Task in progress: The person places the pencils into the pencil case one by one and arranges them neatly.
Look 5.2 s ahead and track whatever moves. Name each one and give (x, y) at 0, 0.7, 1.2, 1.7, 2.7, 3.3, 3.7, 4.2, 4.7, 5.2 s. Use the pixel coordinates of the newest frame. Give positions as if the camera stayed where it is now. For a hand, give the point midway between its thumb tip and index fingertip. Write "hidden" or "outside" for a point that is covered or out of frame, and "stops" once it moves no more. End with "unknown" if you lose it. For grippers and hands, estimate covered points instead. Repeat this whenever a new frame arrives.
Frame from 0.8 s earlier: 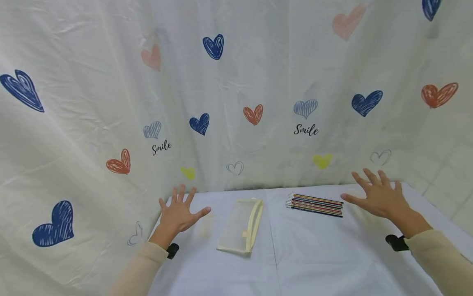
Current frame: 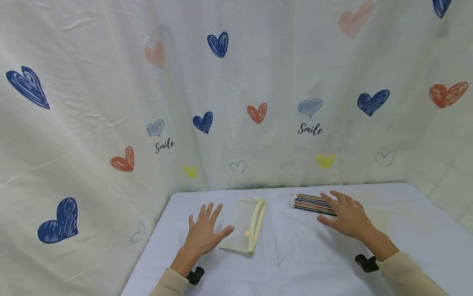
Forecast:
dark blue striped pencil: (316, 211) (316, 211) (317, 212) (316, 216) (316, 219) (301, 219) (295, 219) (284, 226) (273, 232) (263, 228)
left hand: (232, 216) (246, 213) (251, 221) (254, 227) stops
right hand: (326, 207) (315, 207) (317, 213) (319, 217) (315, 214) (304, 211) (300, 211) (290, 218) (278, 222) (269, 219)

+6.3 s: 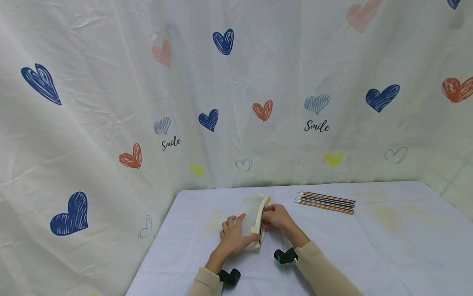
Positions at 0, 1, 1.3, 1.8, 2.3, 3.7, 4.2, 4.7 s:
dark blue striped pencil: (262, 224) (241, 217) stops
right hand: (269, 215) (278, 214) (293, 208) (312, 204) (328, 203) (326, 212) stops

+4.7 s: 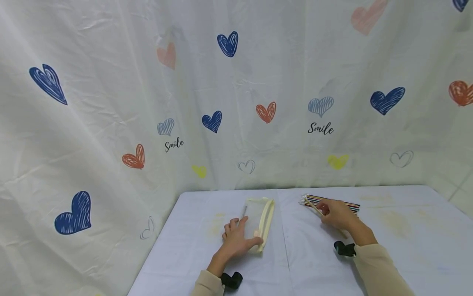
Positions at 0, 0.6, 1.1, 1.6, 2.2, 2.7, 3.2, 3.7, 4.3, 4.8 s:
yellow striped pencil: (325, 218) (321, 214) (315, 211) (308, 212) (293, 220) (283, 226) (274, 230) (266, 229) stops
right hand: (327, 216) (326, 211) (320, 206) (314, 206) (298, 214) (288, 220) (280, 223) (274, 221) (273, 224) (273, 229)

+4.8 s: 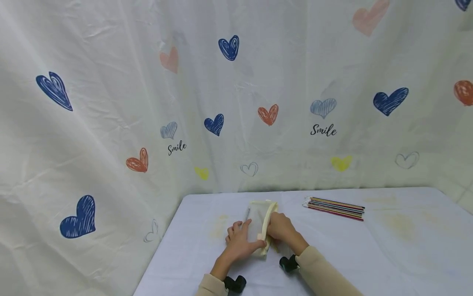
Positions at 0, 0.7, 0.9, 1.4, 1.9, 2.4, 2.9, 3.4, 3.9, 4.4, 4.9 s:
right hand: (276, 232) (275, 232) (275, 233) (281, 234) (275, 226) (270, 228) (286, 220) (310, 209) (329, 209) (339, 212) (340, 216)

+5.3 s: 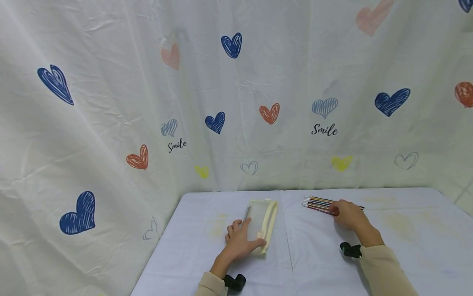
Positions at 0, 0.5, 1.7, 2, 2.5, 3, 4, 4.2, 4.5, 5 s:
red striped pencil: (333, 215) (332, 219) (328, 212) (327, 209) (325, 208) (321, 212) (306, 217) (302, 219) (297, 224) (287, 230)
right hand: (341, 217) (340, 219) (333, 213) (332, 209) (329, 208) (325, 210) (309, 213) (306, 214) (301, 219) (291, 225)

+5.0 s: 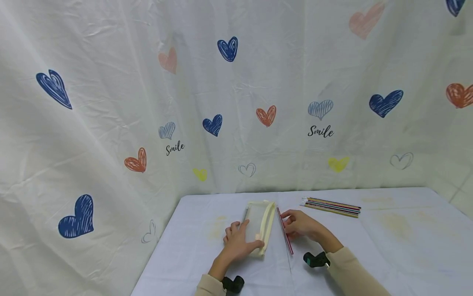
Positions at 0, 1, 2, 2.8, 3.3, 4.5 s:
red striped pencil: (285, 230) (267, 231) (249, 219) stops
right hand: (289, 226) (274, 225) (272, 224) (291, 213) (311, 207) (338, 211)

